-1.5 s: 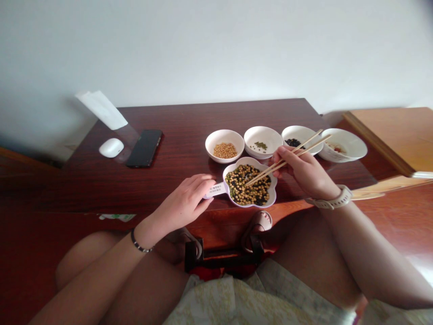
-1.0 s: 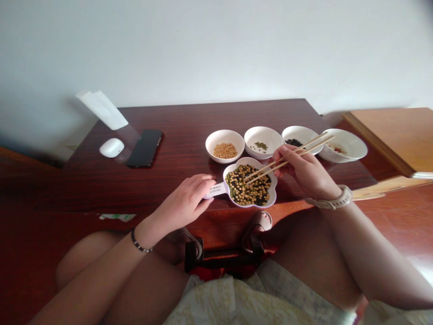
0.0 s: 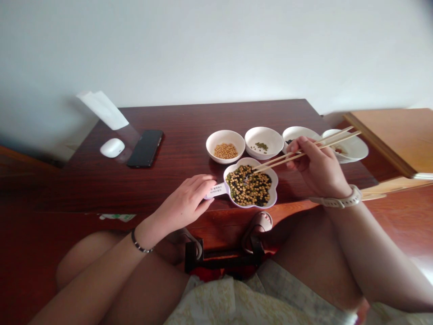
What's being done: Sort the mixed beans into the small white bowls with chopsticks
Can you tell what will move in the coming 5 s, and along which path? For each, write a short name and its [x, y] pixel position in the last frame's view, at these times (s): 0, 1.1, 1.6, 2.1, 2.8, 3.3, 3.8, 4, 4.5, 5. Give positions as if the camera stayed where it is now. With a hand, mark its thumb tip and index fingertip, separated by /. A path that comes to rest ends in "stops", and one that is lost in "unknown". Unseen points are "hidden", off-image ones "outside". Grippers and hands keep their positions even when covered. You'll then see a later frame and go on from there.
pair of wooden chopsticks: [302, 153] [359, 134] [312, 148] [293, 157] [299, 155] [295, 157] [300, 154] [309, 148] [335, 138] [334, 139]
right hand: [298, 136]/[294, 151] [366, 125]/[352, 131] [305, 135]/[300, 148] [286, 145]/[283, 160] [292, 142]/[285, 157] [287, 145]/[284, 159] [296, 139]/[291, 155] [304, 133]/[300, 148] [337, 125]/[331, 134] [332, 123]/[327, 135]

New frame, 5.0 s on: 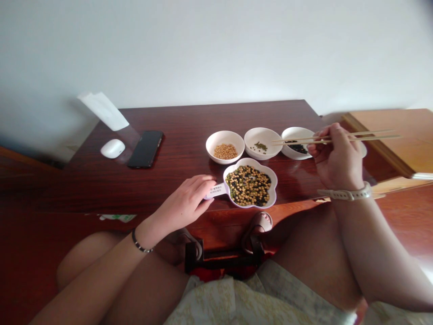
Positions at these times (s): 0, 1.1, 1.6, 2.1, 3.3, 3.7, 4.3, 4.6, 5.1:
pair of wooden chopsticks: [333, 139] [323, 143] [320, 143] [317, 145] [304, 149] [292, 156] [296, 154] [298, 154] [301, 153]
right hand: [331, 123]/[326, 135] [317, 128]/[313, 141] [315, 129]/[309, 141] [311, 130]/[307, 143] [298, 135]/[292, 150] [287, 141]/[282, 157] [288, 139]/[286, 157] [293, 140]/[289, 155] [300, 136]/[301, 151]

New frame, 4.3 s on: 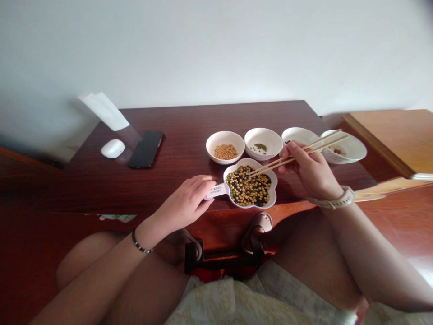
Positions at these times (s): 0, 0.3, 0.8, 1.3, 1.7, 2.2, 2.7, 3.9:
pair of wooden chopsticks: [295, 155] [298, 154] [301, 154] [304, 160] [326, 145] [336, 140] [300, 159] [295, 178]
right hand: [287, 140]/[285, 158] [293, 141]/[289, 156] [299, 137]/[301, 152] [302, 141]/[305, 155] [328, 125]/[326, 140] [340, 118]/[329, 135] [299, 140]/[287, 159] [279, 173]/[273, 190]

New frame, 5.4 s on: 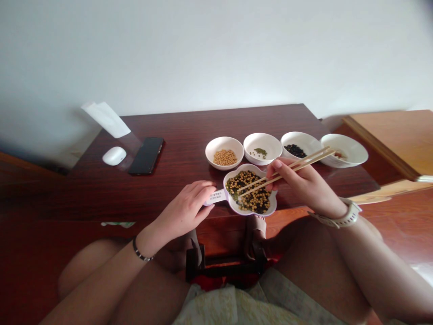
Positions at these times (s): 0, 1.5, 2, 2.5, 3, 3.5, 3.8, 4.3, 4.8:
pair of wooden chopsticks: [284, 172] [287, 157] [278, 141] [267, 171] [270, 168] [271, 168] [276, 167] [285, 164] [285, 145]
right hand: [271, 161]/[269, 179] [286, 138]/[280, 157] [273, 126]/[268, 144] [259, 155]/[256, 176] [264, 153]/[261, 174] [266, 155]/[263, 174] [270, 154]/[266, 173] [285, 145]/[280, 166] [287, 127]/[280, 145]

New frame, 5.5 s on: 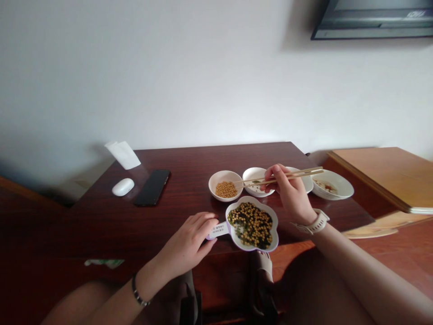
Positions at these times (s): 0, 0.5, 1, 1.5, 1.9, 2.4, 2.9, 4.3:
pair of wooden chopsticks: [279, 179] [287, 189] [289, 199] [287, 198] [285, 199] [275, 203] [279, 201] [309, 179]
right hand: [272, 166]/[267, 180] [274, 179]/[267, 196] [281, 185]/[280, 203] [274, 188]/[277, 205] [273, 190]/[274, 205] [261, 196]/[264, 211] [266, 191]/[268, 208] [294, 169]/[292, 184]

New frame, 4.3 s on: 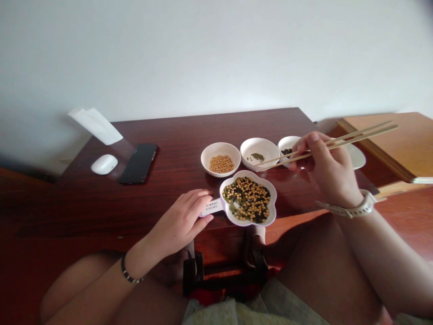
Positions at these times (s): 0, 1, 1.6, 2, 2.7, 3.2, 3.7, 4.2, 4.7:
pair of wooden chopsticks: [325, 146] [271, 179] [275, 174] [279, 173] [284, 169] [287, 167] [281, 171] [295, 165] [337, 137]
right hand: [307, 133]/[301, 154] [252, 172]/[257, 190] [259, 167]/[263, 185] [264, 164]/[265, 181] [266, 160]/[270, 178] [268, 158]/[271, 177] [266, 163]/[267, 180] [287, 145]/[290, 166] [324, 122]/[319, 138]

